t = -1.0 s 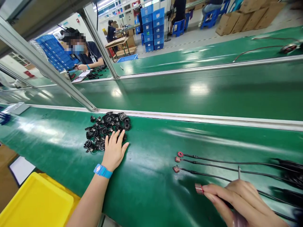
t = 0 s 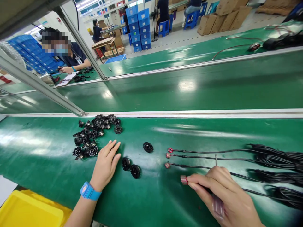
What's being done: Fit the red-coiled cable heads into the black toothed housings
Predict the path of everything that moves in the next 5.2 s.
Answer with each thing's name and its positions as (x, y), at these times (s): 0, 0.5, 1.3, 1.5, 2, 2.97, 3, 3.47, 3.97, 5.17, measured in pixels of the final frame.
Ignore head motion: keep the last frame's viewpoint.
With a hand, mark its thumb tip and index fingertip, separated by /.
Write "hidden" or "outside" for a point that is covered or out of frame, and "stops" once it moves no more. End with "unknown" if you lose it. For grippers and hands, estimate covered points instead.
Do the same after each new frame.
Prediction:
black cable with red-coiled head: (277, 194) (286, 193) (279, 192) (278, 191) (276, 190) (277, 188) (277, 188) (276, 188) (276, 189) (283, 190)
black toothed housing: (135, 171) (169, 181) (169, 186) (169, 187) (170, 189) (178, 198) (178, 198) (181, 197) (181, 195) (175, 199)
clear purple-handled screwdriver: (217, 201) (212, 204) (195, 208) (192, 206) (200, 214) (211, 193) (210, 194) (208, 192) (221, 217) (198, 197)
left hand: (118, 154)/(120, 144) (166, 190)/(175, 174) (173, 200)/(179, 169) (173, 202)/(179, 170) (174, 202)/(176, 182) (174, 198)/(176, 202) (174, 198)/(176, 202) (175, 198)/(178, 202) (177, 198)/(181, 202) (172, 171)/(167, 163)
right hand: (194, 181)/(188, 179) (188, 182)/(185, 181) (182, 187)/(173, 185) (180, 186)/(173, 185) (180, 193)/(175, 192) (229, 187)/(217, 210) (230, 186)/(217, 210) (207, 181)/(215, 213) (189, 201)/outside (175, 179)/(180, 181)

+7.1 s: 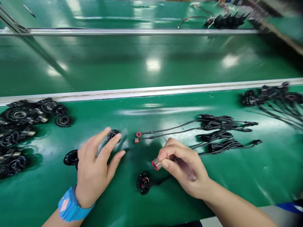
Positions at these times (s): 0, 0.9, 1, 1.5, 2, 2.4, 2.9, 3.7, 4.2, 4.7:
black cable with red-coiled head: (211, 137) (207, 138) (207, 139) (205, 139) (204, 139) (203, 137) (197, 135) (192, 133) (193, 134) (218, 135)
black toothed housing: (114, 136) (134, 166) (134, 165) (137, 163) (137, 167) (139, 162) (140, 163) (142, 163) (141, 165) (143, 173)
clear purple-handled screwdriver: (186, 168) (158, 181) (158, 182) (156, 182) (162, 184) (196, 176) (166, 162) (165, 168) (162, 170) (154, 157)
left hand: (121, 151)/(121, 138) (138, 170)/(139, 155) (136, 171)/(140, 155) (140, 172)/(141, 157) (142, 172)/(146, 159) (142, 173)/(148, 166) (142, 172)/(148, 167) (142, 172)/(143, 168) (142, 174)/(138, 168) (136, 155)/(134, 149)
right hand: (161, 161)/(157, 162) (147, 163)/(142, 162) (148, 162)/(142, 161) (149, 165)/(141, 161) (145, 168)/(142, 166) (191, 184)/(184, 182) (196, 146)/(174, 172) (154, 166)/(168, 178) (171, 170)/(172, 185) (147, 143)/(144, 142)

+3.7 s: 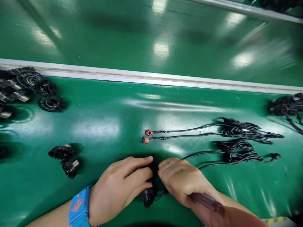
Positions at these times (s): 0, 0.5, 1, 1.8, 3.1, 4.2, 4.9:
black cable with red-coiled head: (227, 146) (228, 146) (235, 146) stops
black cable with red-coiled head: (230, 132) (230, 132) (234, 132) (238, 135) (239, 135) (235, 134) (231, 132)
black toothed housing: (151, 170) (151, 172) (150, 180) stops
black toothed housing: (70, 168) (70, 168) (70, 168) (70, 168) (70, 168) hidden (113, 157)
clear purple-handled screwdriver: (198, 197) (203, 209) (165, 162) (210, 204) (211, 211) (253, 184) hidden
left hand: (151, 181)/(152, 175) (150, 182)/(147, 176) (146, 161)/(143, 152) (158, 177)/(154, 161) (159, 184)/(151, 168) unknown

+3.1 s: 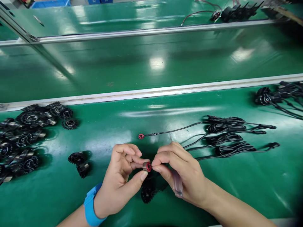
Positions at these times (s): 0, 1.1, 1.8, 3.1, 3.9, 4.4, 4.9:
black cable with red-coiled head: (217, 129) (222, 129) (222, 128) hidden hidden (212, 126) (205, 122)
black toothed housing: (83, 169) hidden (116, 161) (141, 160) (139, 161) (145, 156) (146, 157)
clear purple-handled screwdriver: (177, 182) (201, 158) hidden hidden hidden (177, 148) (176, 155)
right hand: (156, 164)/(154, 165) (173, 147)/(169, 150) (198, 127)/(196, 136) unknown

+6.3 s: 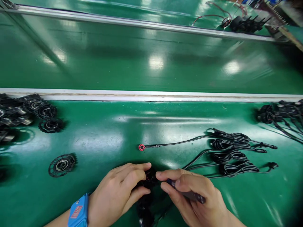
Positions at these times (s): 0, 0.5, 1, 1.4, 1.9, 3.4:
black toothed housing: (149, 178) (146, 187) (148, 201) stops
black toothed housing: (62, 165) (62, 165) (62, 165) (62, 165) (62, 165) (83, 157)
clear purple-handled screwdriver: (182, 190) (229, 195) (166, 179) (172, 201) (173, 200) (216, 164)
left hand: (148, 189)/(146, 182) (153, 202)/(148, 180) (139, 175)/(139, 162) (143, 185)/(137, 175) (145, 191)/(141, 183) (87, 164)/(88, 153)
right hand: (167, 184)/(175, 189) (192, 174)/(189, 175) (157, 168)/(151, 166) (153, 186)/(149, 177) (159, 178)/(155, 186) (199, 156)/(189, 159)

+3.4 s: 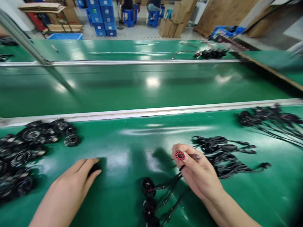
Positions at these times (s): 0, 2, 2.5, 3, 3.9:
black cable with red-coiled head: (205, 141) hidden hidden hidden (189, 139)
black toothed housing: (94, 168) (135, 169) (138, 168) (140, 167) (140, 169)
clear purple-handled screwdriver: (193, 157) hidden hidden (164, 153) (161, 165)
left hand: (99, 171)/(99, 163) (146, 179)/(143, 158) unknown

